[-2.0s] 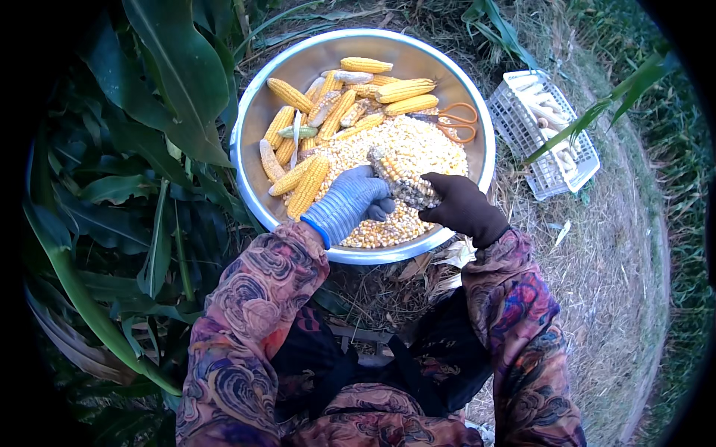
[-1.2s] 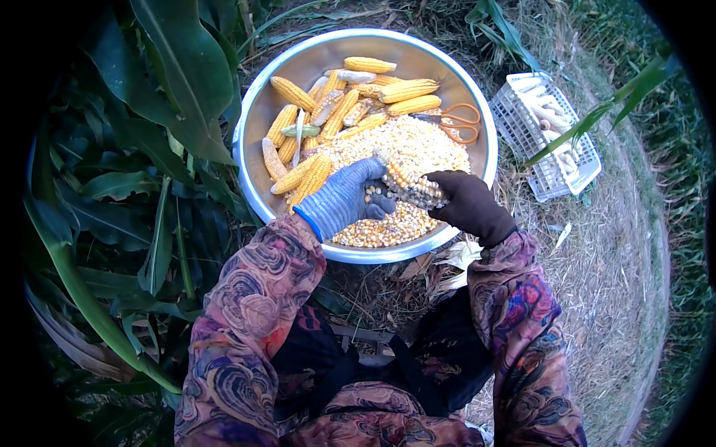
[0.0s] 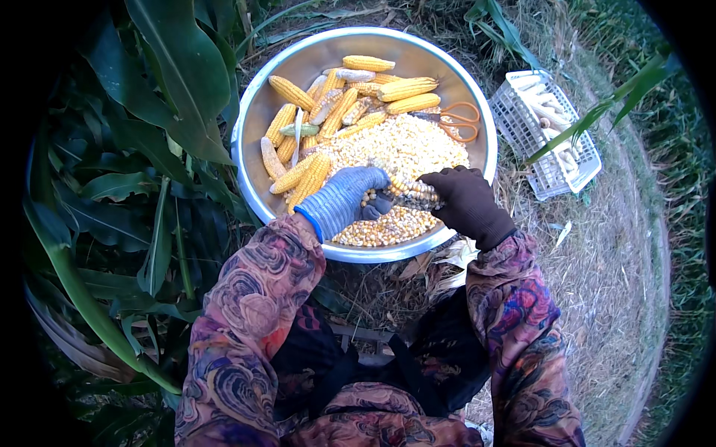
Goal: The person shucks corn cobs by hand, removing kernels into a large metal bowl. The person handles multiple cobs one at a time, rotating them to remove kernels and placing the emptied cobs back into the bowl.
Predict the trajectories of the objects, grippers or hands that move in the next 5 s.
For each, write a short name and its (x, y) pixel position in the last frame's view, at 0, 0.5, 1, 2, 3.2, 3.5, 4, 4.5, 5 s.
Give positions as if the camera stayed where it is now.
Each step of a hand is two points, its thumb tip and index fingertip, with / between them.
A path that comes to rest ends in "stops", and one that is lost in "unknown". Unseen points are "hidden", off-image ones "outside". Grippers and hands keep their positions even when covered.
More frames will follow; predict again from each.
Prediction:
mottled gray and yellow corn cob: (408, 190) (412, 177) (402, 175) (425, 154) (391, 152) (393, 155) (395, 160) (393, 160) (389, 160)
left hand: (381, 180)/(386, 185) (384, 174)/(393, 183) (384, 186)/(390, 190) (381, 168)/(364, 148) (392, 190)/(374, 165) (384, 194)/(371, 172) (399, 199)/(370, 167) (394, 195)/(370, 168) (385, 193)/(359, 161)
right hand: (437, 207)/(425, 179) (436, 205)/(428, 175) (430, 204)/(423, 176) (422, 193)/(430, 168) (430, 147)/(415, 153) (430, 139)/(421, 156) (424, 140)/(422, 162) (423, 139)/(417, 158) (418, 146)/(414, 159)

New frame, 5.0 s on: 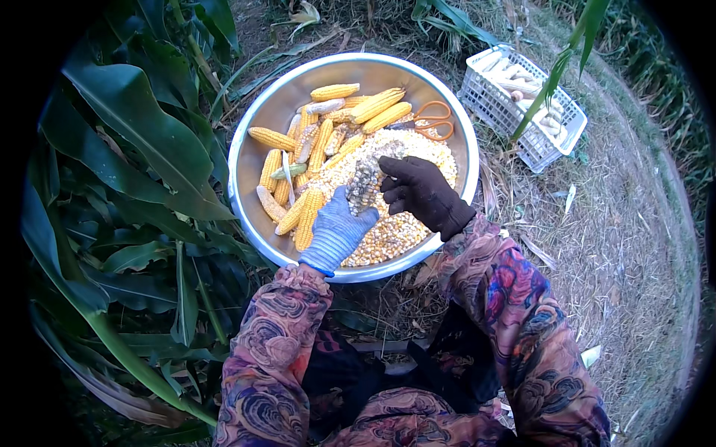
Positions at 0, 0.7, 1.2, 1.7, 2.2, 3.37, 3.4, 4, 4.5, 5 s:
mottled gray and yellow corn cob: (367, 180) (381, 178) (381, 184) (369, 189) (376, 196) (377, 201) (377, 201) (364, 173) (370, 172) (378, 175)
left hand: (374, 211)/(345, 188) (386, 213)/(359, 194) (376, 217)/(351, 193) (375, 208)/(368, 200) (378, 221)/(357, 204) (376, 226)/(361, 212) (376, 225)/(361, 211) (368, 198)/(364, 186) (375, 201)/(366, 185) (383, 207)/(357, 183)
right hand: (385, 161)/(387, 174) (399, 182)/(397, 179) (394, 181)/(394, 185) (405, 151)/(417, 149) (397, 190)/(396, 172) (398, 193)/(396, 181) (398, 193)/(395, 181) (406, 147)/(409, 145) (391, 172)/(390, 147) (390, 180)/(388, 150)

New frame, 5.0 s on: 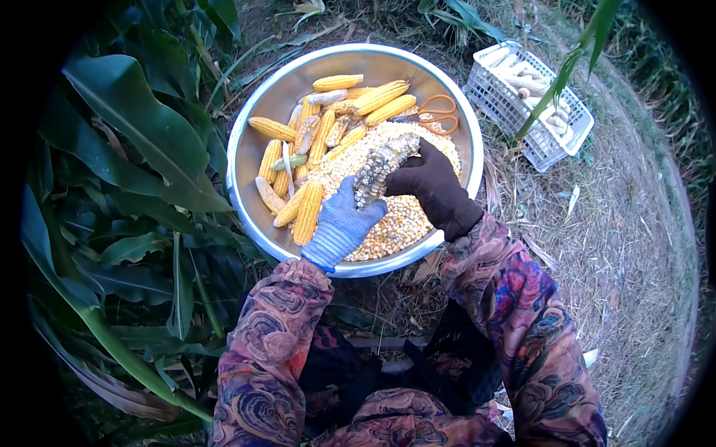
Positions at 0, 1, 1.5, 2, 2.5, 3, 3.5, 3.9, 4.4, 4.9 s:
mottled gray and yellow corn cob: (378, 170) (370, 177) (334, 160) (386, 182) (601, 146) (588, 170) stops
left hand: (382, 202)/(357, 177) (368, 190)/(386, 192) (326, 165)/(355, 166) (356, 172)/(383, 194) (372, 205)/(373, 218) (387, 217)/(385, 224) (294, 184)/(295, 186) (290, 209)/(290, 209) (282, 171)/(276, 159) (289, 179)/(281, 180)
right hand: (390, 176)/(389, 144) (398, 174)/(387, 153) (385, 178)/(383, 173) (417, 179)/(408, 193) (628, 156)/(620, 160) (449, 253)/(449, 229) (421, 256)/(422, 239) (421, 265)/(418, 245) (413, 272)/(409, 254) (407, 258)/(401, 237)

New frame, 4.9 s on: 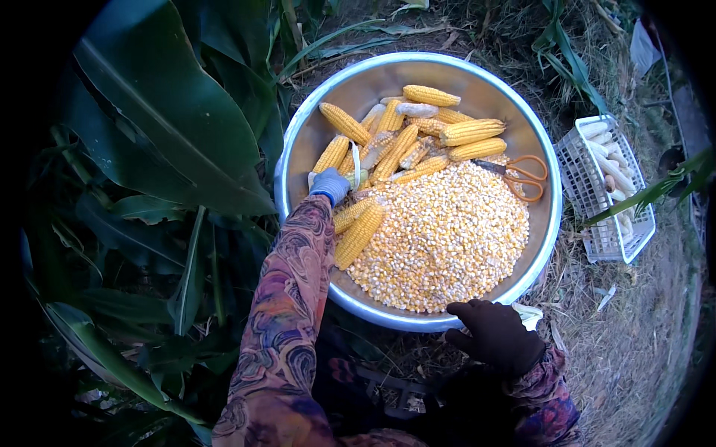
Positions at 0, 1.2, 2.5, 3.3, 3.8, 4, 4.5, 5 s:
small green corn cob: (351, 179) (469, 256) (474, 247) (476, 251) (471, 247) (469, 244) (474, 248) (475, 248)
left hand: (347, 182)/(337, 179) (451, 273)/(453, 236) (454, 265)/(455, 228) (452, 265)/(456, 231) (443, 259)/(451, 225) (448, 264)/(448, 227) (446, 259)/(452, 225) (453, 266)/(455, 231)
right hand: (452, 336)/(454, 310) (477, 247)/(467, 244) (469, 261)/(468, 236) (480, 254)/(474, 235) (478, 246)/(466, 242) (476, 246)/(465, 242) (479, 255)/(472, 242) (476, 252)/(471, 239)

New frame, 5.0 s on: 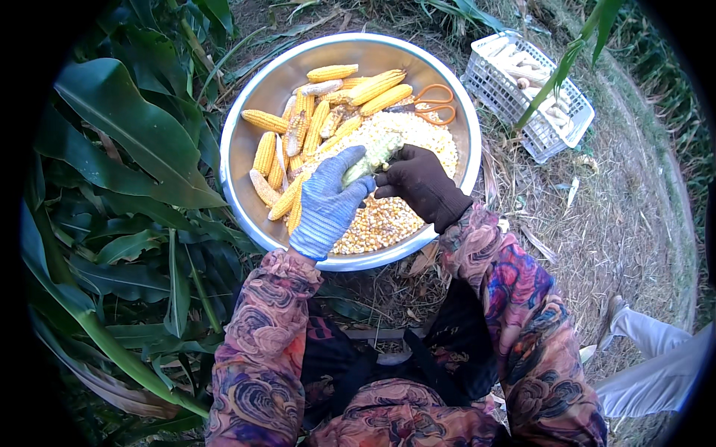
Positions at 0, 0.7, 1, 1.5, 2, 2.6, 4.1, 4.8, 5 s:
small green corn cob: (374, 159) (363, 148) (363, 147) (369, 155) (331, 152) (302, 141) (355, 148) (365, 160) (371, 169)
left hand: (369, 185)/(361, 157) (355, 172)/(352, 150) (349, 167)/(355, 152) (355, 175)/(355, 156) (342, 169)/(340, 148) (325, 160)/(334, 148) (339, 157)/(350, 155) (334, 158)/(354, 173) (348, 164)/(363, 178)
right hand: (382, 165)/(377, 158) (385, 164)/(377, 154) (398, 133)/(384, 141) (398, 149)/(389, 158) (375, 137)/(370, 154) (353, 131)/(347, 148) (383, 150)/(387, 141) (402, 136)/(402, 130) (387, 147)/(388, 135)

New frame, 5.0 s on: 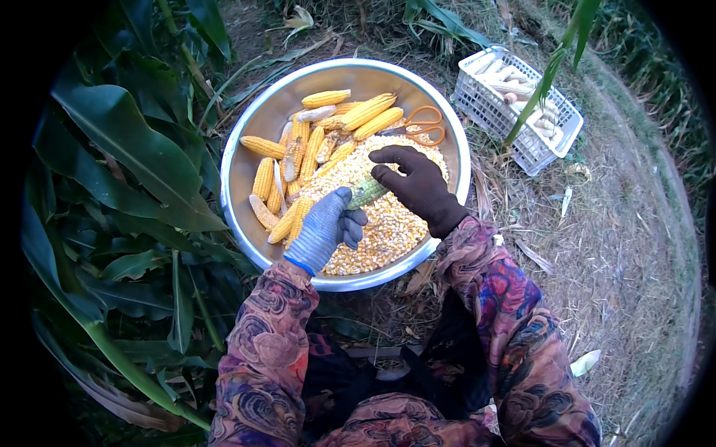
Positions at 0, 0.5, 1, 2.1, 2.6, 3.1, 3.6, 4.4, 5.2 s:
small green corn cob: (367, 191) (367, 192) (363, 223) (489, 73) stops
small pale whitish corn cob: (315, 113) (315, 113) (315, 113) (315, 113) (315, 113) (323, 113) (381, 146) (400, 190) (389, 198)
yellow corn cob: (326, 98) (326, 98) (326, 98) (326, 98) (326, 98) (326, 98) (375, 138) (392, 166) (390, 178)
left hand: (342, 188)/(357, 201) (344, 191)/(355, 205) (348, 199)/(358, 218) (382, 240)/(371, 233) (308, 132)/(293, 125) (309, 124)/(306, 121) (341, 176)/(344, 159) (357, 173)/(373, 178) (372, 183)/(383, 186)
right hand: (378, 171)/(379, 159) (396, 152)/(394, 141) (372, 228)/(377, 228) (389, 210)/(387, 206) (394, 270)/(393, 253) (389, 247)/(393, 232) (398, 159)/(382, 169) (394, 214)/(391, 199) (390, 223)/(391, 210)

